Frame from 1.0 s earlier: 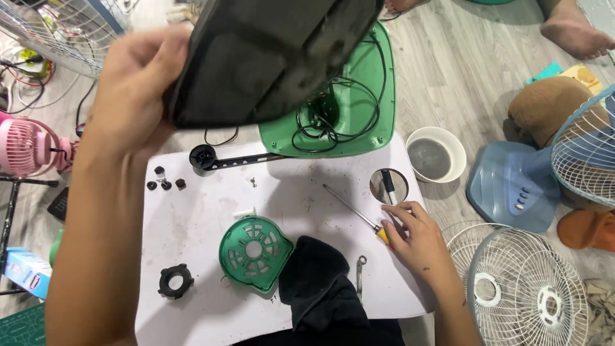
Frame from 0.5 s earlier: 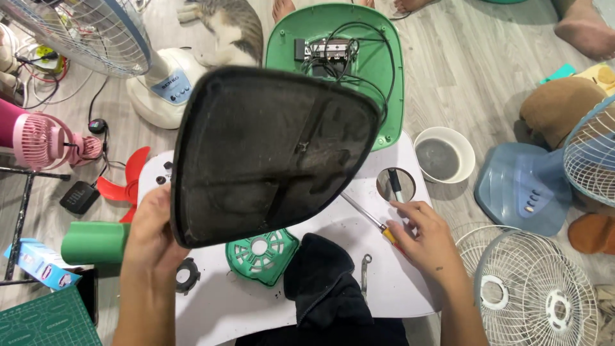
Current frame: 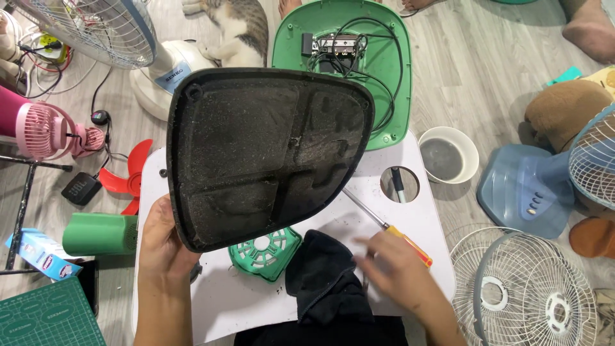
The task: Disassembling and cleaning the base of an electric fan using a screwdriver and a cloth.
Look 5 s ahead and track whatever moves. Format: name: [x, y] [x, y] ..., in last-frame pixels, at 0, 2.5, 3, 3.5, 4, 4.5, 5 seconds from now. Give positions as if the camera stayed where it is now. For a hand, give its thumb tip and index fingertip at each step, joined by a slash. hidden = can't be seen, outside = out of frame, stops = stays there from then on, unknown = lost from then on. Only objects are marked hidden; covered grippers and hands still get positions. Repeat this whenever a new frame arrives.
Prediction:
black plastic fan base plate: [267, 154] [325, 195] [310, 200] [289, 206] [263, 214] [279, 185] [263, 175]
dark cleaning cloth: [322, 274] hidden hidden hidden [329, 283] [438, 282] [375, 230]
left hand: [170, 203]/[201, 191] [206, 203]/[228, 211] [240, 222]/[238, 193] [284, 284]/[260, 196] [232, 288]/[201, 220] [220, 242]/[198, 204] [227, 245]/[192, 199]

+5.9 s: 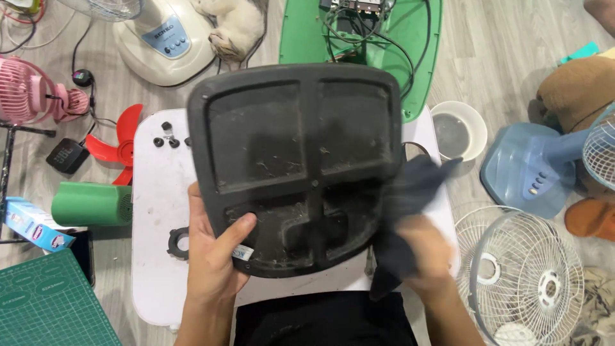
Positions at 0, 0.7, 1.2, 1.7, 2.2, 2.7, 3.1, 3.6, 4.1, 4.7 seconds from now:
black plastic fan base plate: [298, 168] [293, 155] [279, 154] [291, 157] [279, 161] [305, 191] [317, 197] [312, 193] [322, 183] [334, 194]
dark cleaning cloth: [408, 211] [375, 240] [393, 242] [366, 215] [402, 205] [443, 208] [386, 179] [382, 164] [377, 206] [379, 190]
left hand: [251, 225]/[219, 182] [259, 220]/[221, 183] [252, 216]/[216, 180] [264, 224]/[229, 196] [251, 228]/[212, 199] [260, 239]/[235, 200] [270, 244]/[248, 205] [270, 238]/[248, 203] [281, 233]/[258, 192] [295, 236]/[281, 193]
right hand: [395, 244]/[402, 223] [342, 254]/[345, 231] [390, 252]/[391, 231] [335, 224]/[334, 200] [444, 181]/[417, 172] [422, 230]/[413, 211] [363, 203]/[360, 170] [368, 194]/[360, 154] [347, 242]/[329, 192] [352, 227]/[343, 179]

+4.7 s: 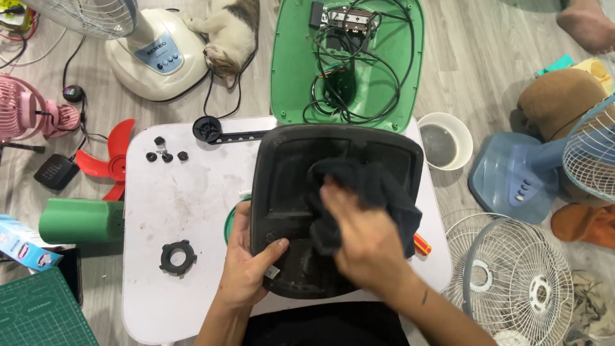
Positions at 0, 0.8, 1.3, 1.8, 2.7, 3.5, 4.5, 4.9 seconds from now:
black plastic fan base plate: [322, 202] [316, 197] [330, 194] [356, 180] [348, 159] [322, 203] [256, 143] [253, 133]
dark cleaning cloth: [365, 197] [348, 205] [364, 202] [349, 244] [333, 232] [350, 167] [379, 198] [341, 230]
left hand: [285, 246]/[269, 204] [290, 250]/[274, 214] [302, 256]/[294, 217] [315, 251]/[307, 221] [332, 251]/[317, 193] [306, 261]/[304, 208] [220, 235]/[175, 176] [226, 224]/[176, 163]
right hand: [341, 235]/[329, 187] [354, 216]/[342, 196] [361, 214]/[354, 192] [340, 245]/[325, 221] [328, 256]/[339, 250] [338, 147]/[349, 139] [387, 194]/[386, 173] [329, 253]/[328, 237]

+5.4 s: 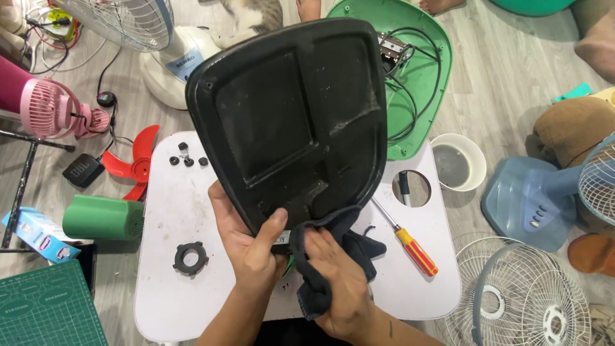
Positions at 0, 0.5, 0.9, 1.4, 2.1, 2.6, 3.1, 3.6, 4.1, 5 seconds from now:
black plastic fan base plate: [293, 130] [321, 135] [312, 133] [289, 120] [289, 122] [310, 127] [305, 132] [292, 124] [306, 127] [322, 214]
dark cleaning cloth: [327, 255] [326, 256] [323, 256] [330, 251] [328, 249] [326, 234] [333, 206] [321, 240] [319, 222] [405, 204]
left hand: [281, 220]/[242, 176] [287, 218]/[263, 184] [284, 226]/[261, 199] [273, 223]/[235, 203] [270, 211]/[245, 193] [293, 221]/[265, 201] [294, 225]/[267, 208] [274, 215]/[252, 199] [281, 217]/[258, 199] [271, 246]/[263, 199]
right hand: [302, 287]/[302, 261] [309, 284]/[302, 263] [308, 276]/[302, 251] [333, 249]/[332, 229] [333, 260]/[324, 234] [319, 256]/[324, 215] [333, 222]/[335, 190] [312, 268]/[307, 239] [293, 253]/[298, 231] [411, 213]/[413, 190]

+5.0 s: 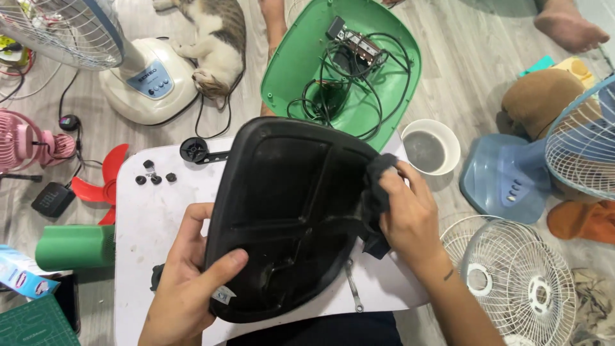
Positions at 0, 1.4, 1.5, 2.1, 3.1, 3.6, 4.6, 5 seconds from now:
black plastic fan base plate: [293, 216] [365, 245] [361, 258] [335, 252] stops
dark cleaning cloth: [378, 197] [465, 186] [486, 208] [441, 226] [503, 152] [570, 185] [426, 142] [414, 142]
left hand: [239, 256]/[228, 209] [315, 315]/[314, 315] [343, 339]/[349, 330] [187, 225]/[225, 187] [340, 186]/[405, 151] [294, 177]/[322, 158] [252, 229]/[252, 231] [252, 230]/[252, 234]
right hand: [385, 205]/[383, 182] [473, 203]/[449, 202] [485, 235]/[479, 215] [439, 228]/[437, 214] [501, 231]/[529, 214] outside [435, 137]/[441, 120] [408, 157]/[413, 137]

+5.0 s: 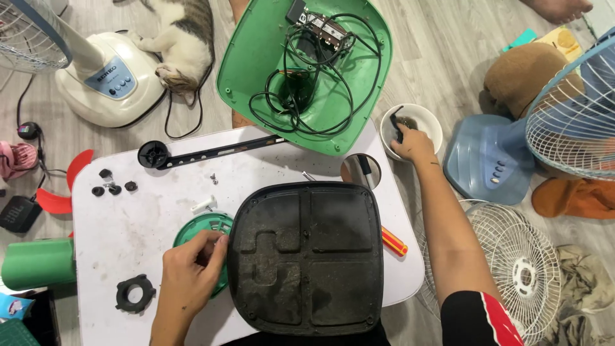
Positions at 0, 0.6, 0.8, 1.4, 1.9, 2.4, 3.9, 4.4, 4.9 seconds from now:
dark cleaning cloth: [401, 128] [404, 134] [400, 135] [400, 135] [403, 136] [407, 134] [419, 135] [420, 136] [424, 133]
round green slotted motor cover: [204, 240] [204, 240] [204, 240] [193, 254] [187, 247] [193, 240] [171, 238] [164, 240] [164, 240]
left hand: [224, 241]/[225, 244] [225, 244]/[225, 244] [223, 244]/[220, 237] [204, 256]/[203, 241] [210, 259]/[212, 232] [213, 260]/[215, 230] [209, 266]/[197, 221] [206, 262]/[204, 243] [215, 281]/[217, 270]
right hand: [394, 143]/[399, 123] [390, 148]/[400, 146] [393, 152]/[403, 138] [400, 148]/[409, 140] [406, 128]/[410, 130] [407, 116]/[413, 129] [424, 127]/[417, 117] [435, 116]/[427, 117] [443, 117]/[428, 120]

